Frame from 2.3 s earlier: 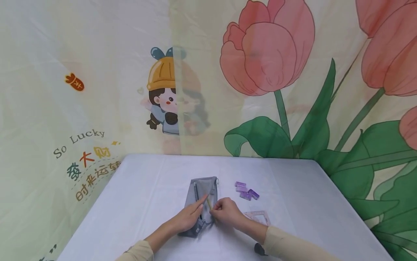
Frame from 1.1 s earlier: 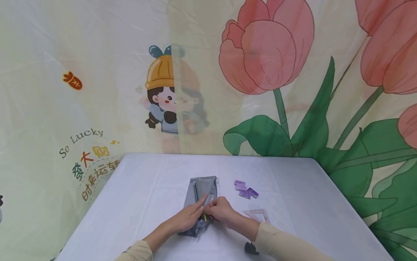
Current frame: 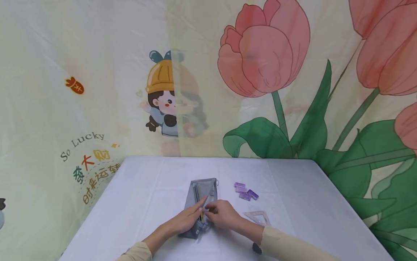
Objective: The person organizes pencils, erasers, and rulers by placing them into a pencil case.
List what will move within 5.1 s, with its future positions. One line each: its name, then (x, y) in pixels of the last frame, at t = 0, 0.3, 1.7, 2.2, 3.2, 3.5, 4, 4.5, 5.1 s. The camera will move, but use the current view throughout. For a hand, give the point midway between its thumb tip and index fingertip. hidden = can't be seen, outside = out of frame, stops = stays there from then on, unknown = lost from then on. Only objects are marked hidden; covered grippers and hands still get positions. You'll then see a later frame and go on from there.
dark purple eraser: (253, 195) (253, 195) (253, 195) (253, 195) (252, 194) (253, 193) (255, 193) (250, 192) (222, 203)
right hand: (203, 214) (211, 212) (253, 198) (256, 195) (249, 195) (251, 196) (254, 194) (247, 195) (220, 206)

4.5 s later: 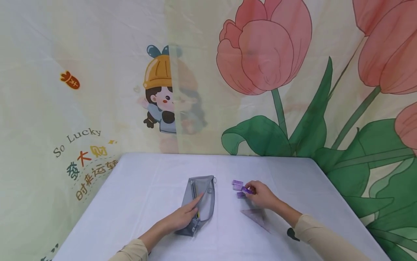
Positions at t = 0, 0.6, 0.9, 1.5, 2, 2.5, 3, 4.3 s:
dark purple eraser: (248, 191) (220, 201) (211, 205) (205, 211) stops
right hand: (244, 193) (217, 204) (210, 208) (201, 212) (201, 214) (210, 200) (231, 196) (248, 190)

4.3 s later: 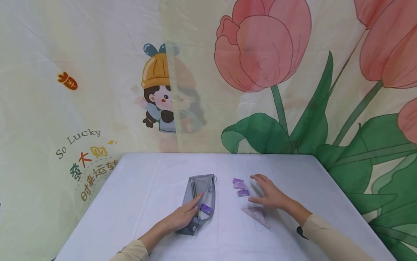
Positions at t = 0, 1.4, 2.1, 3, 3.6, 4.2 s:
purple eraser: (243, 193) (243, 193) (227, 197) (209, 199) (207, 202) (206, 203)
right hand: (248, 189) (243, 197) (227, 199) (209, 202) stops

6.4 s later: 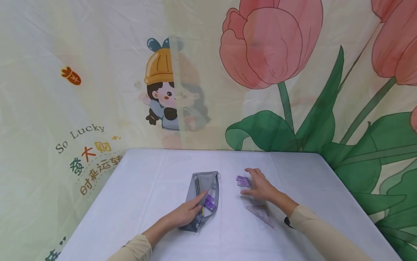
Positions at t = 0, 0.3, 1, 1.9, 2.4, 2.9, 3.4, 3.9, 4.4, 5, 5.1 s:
light purple eraser: (243, 183) (243, 183) (242, 186) (233, 187) (223, 186) (212, 190) (209, 195) stops
right hand: (242, 182) (242, 185) (241, 189) (232, 190) (222, 190) (212, 193) (207, 193) (207, 191) (228, 183) (248, 179) (250, 178)

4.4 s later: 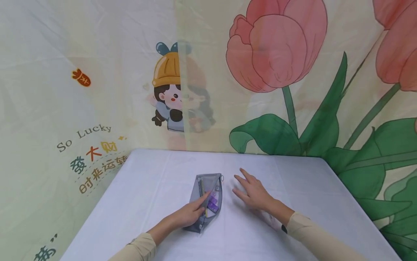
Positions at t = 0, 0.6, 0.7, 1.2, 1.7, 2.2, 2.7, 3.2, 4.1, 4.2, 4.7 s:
purple eraser: (245, 181) (245, 181) (245, 181) (245, 181) (245, 181) (245, 182) (246, 184) (245, 180) (219, 188) (217, 188) (215, 188)
right hand: (232, 184) (251, 181) (254, 180) (253, 180) (245, 184) (244, 184) (246, 187) (244, 184) (214, 190) stops

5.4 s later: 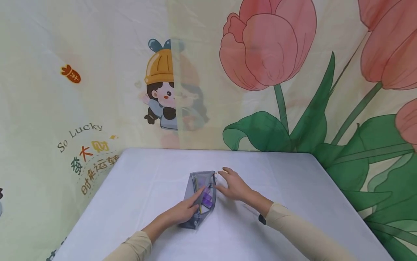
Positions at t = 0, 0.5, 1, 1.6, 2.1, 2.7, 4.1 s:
clear triangle ruler: (253, 210) (253, 210) (253, 210) (260, 210) (260, 209) (226, 197) (205, 201)
right hand: (216, 180) (239, 181) (250, 196) (256, 213) (258, 213) (224, 190) (205, 198)

